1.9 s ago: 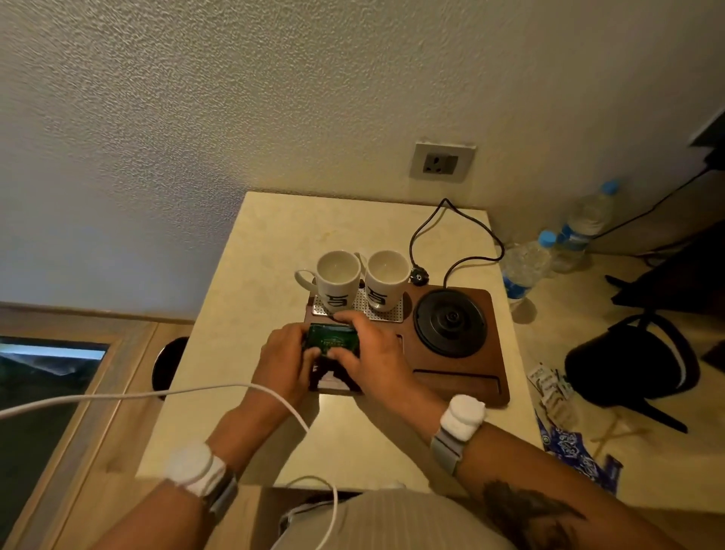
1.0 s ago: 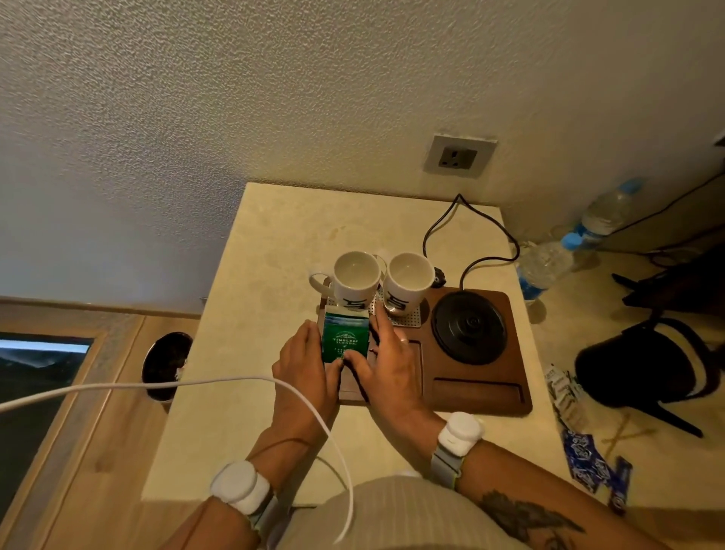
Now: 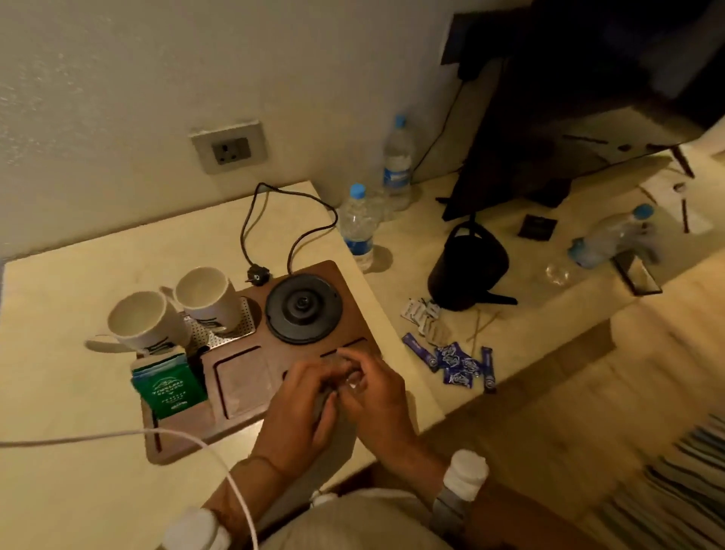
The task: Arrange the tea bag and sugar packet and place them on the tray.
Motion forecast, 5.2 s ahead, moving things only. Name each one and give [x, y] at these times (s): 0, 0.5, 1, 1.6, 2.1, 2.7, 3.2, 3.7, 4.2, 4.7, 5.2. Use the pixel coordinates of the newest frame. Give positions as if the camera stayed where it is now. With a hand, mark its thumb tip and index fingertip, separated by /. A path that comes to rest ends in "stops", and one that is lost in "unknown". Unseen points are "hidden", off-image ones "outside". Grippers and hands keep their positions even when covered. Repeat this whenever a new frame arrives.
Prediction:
bunch of beige and white sugar packets: [425, 321] [425, 321] [432, 311] [430, 306] [426, 295] [436, 297] [435, 296] [427, 290] [417, 281] [400, 287] [274, 358]
left hand: [336, 394]/[344, 369] [433, 327]/[419, 298] [426, 318]/[409, 303] [417, 304]/[417, 305] [416, 285]/[408, 286] [430, 298]/[425, 307] [427, 297]/[423, 293] [416, 290]/[419, 289] [406, 282]/[407, 278] [384, 279]/[390, 278] [277, 377]/[273, 354]
right hand: [338, 381]/[341, 351] [447, 346]/[453, 329] [434, 331]/[442, 309] [432, 325]/[439, 303] [433, 320]/[449, 298] [443, 296]/[442, 281] [459, 297]/[451, 283] [442, 331]/[442, 318] [452, 301]/[450, 299] [400, 278]/[399, 274] [281, 365]/[273, 346]

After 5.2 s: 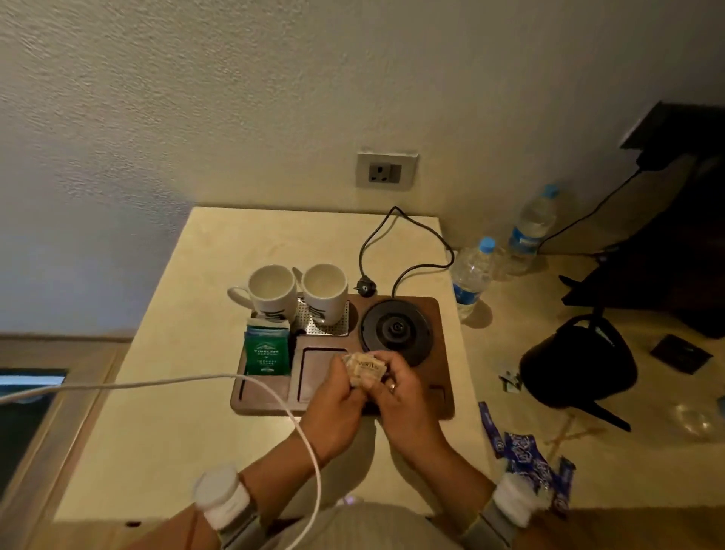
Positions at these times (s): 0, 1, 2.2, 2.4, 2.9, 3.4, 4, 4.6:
bunch of beige and white sugar packets: [364, 369] [323, 355] stops
left hand: [359, 386]/[363, 364] [323, 412]/[292, 343] [331, 425]/[299, 353] [332, 426]/[302, 353] [329, 428]/[300, 354] [343, 452]/[331, 383] [496, 458]/[518, 399] [504, 443]/[515, 382]
right hand: [366, 378]/[367, 357] [320, 375]/[330, 325] [331, 378]/[354, 318] [331, 382]/[354, 325] [326, 374]/[349, 321] [352, 383]/[373, 333] [509, 428]/[527, 410] [504, 382]/[510, 370]

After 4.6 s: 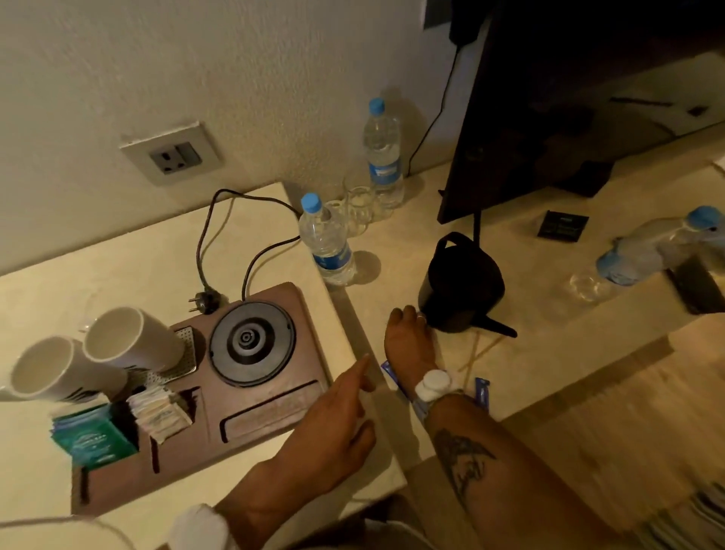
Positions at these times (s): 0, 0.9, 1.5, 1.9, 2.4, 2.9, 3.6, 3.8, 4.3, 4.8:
white and green sweetener packet: [405, 327] [394, 332] [394, 329] [390, 318] [232, 360] [148, 483] [117, 468] stops
left hand: [376, 420]/[370, 351] [356, 389]/[364, 331] [351, 379]/[369, 336] [346, 370]/[365, 334] [215, 381]/[195, 354] [123, 504]/[105, 512] [82, 489]/[79, 470] [78, 489]/[72, 469] [86, 481]/[50, 499] [194, 490]/[183, 498]
right hand: [397, 331]/[402, 315] [401, 337]/[405, 329] [397, 331]/[407, 320] [384, 322]/[394, 319] [217, 375]/[216, 355] [146, 479]/[126, 483] [106, 471]/[100, 464] [101, 470]/[95, 455] [117, 483]/[119, 477] [198, 501]/[197, 497]

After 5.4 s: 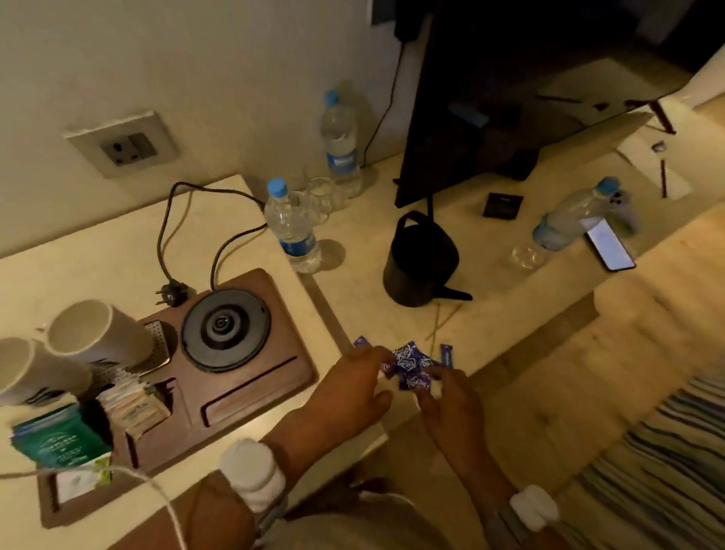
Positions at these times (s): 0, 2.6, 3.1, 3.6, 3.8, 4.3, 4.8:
bunch of blue creamer sachets: [411, 366] [139, 453] [141, 463] [143, 472] [129, 478] [133, 457] [120, 465]
left hand: [391, 392]/[396, 359] [130, 443]/[161, 433] unknown

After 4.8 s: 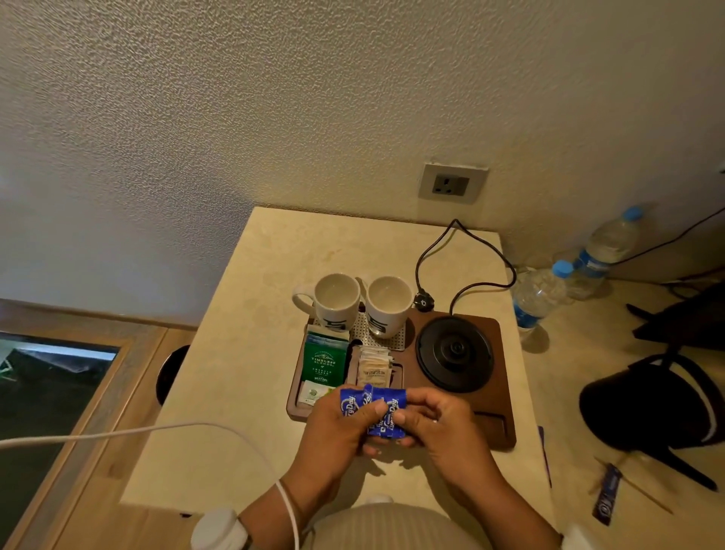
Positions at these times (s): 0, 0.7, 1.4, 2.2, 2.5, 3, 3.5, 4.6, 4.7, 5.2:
bunch of blue creamer sachets: [375, 409] [384, 422] [379, 403] [372, 388] stops
blue coffee stick sachet: [544, 454] [544, 454] [544, 454] [544, 454] [544, 454] [544, 454] [544, 454] [544, 438] [561, 444] [535, 412]
blue coffee stick sachet: [607, 493] [607, 493] [607, 493] [607, 493] [607, 493] [607, 493] [607, 493] [603, 475] [604, 475] [571, 407]
left hand: [384, 401]/[378, 396] [371, 420]/[380, 421] [369, 413]/[364, 399] [369, 403]/[358, 366] [367, 404]/[366, 361] [361, 404]/[360, 365] [392, 430]/[380, 422] [570, 485]/[556, 473] [573, 483]/[561, 472] [538, 432]/[532, 387]
right hand: [395, 411]/[393, 398] [390, 424]/[385, 411] [393, 405]/[392, 394] [380, 402]/[390, 363] [378, 403]/[389, 354] [377, 402]/[395, 352] [399, 409]/[412, 375] [600, 486]/[612, 489] [600, 487]/[607, 491] [560, 412]/[567, 403]

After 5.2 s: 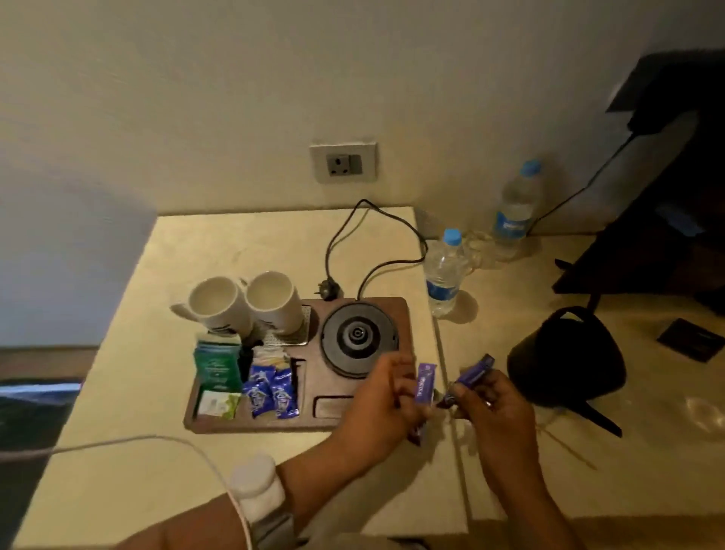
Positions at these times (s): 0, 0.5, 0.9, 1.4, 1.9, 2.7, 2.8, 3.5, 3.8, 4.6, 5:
blue coffee stick sachet: [424, 391] [234, 396] [244, 387] [262, 382] stops
blue coffee stick sachet: [467, 380] [295, 382] stops
left hand: [427, 411]/[421, 366] [245, 407]/[239, 388] [250, 397]/[240, 379] [262, 398]/[258, 365] [238, 425]/[230, 408] [163, 326]/[147, 281] [50, 207]/outside [222, 456]/[245, 465] [247, 476]/[266, 485] [327, 422]/[344, 421] [428, 314]/[448, 293]
right hand: [456, 386]/[460, 377] [285, 398]/[287, 384] [282, 407]/[282, 383] [284, 405]/[291, 369] [294, 408]/[309, 372] [345, 396]/[344, 379] [339, 393]/[336, 377] [340, 419]/[331, 407] [324, 410]/[318, 400] [404, 393]/[401, 384] [470, 297]/[466, 288]

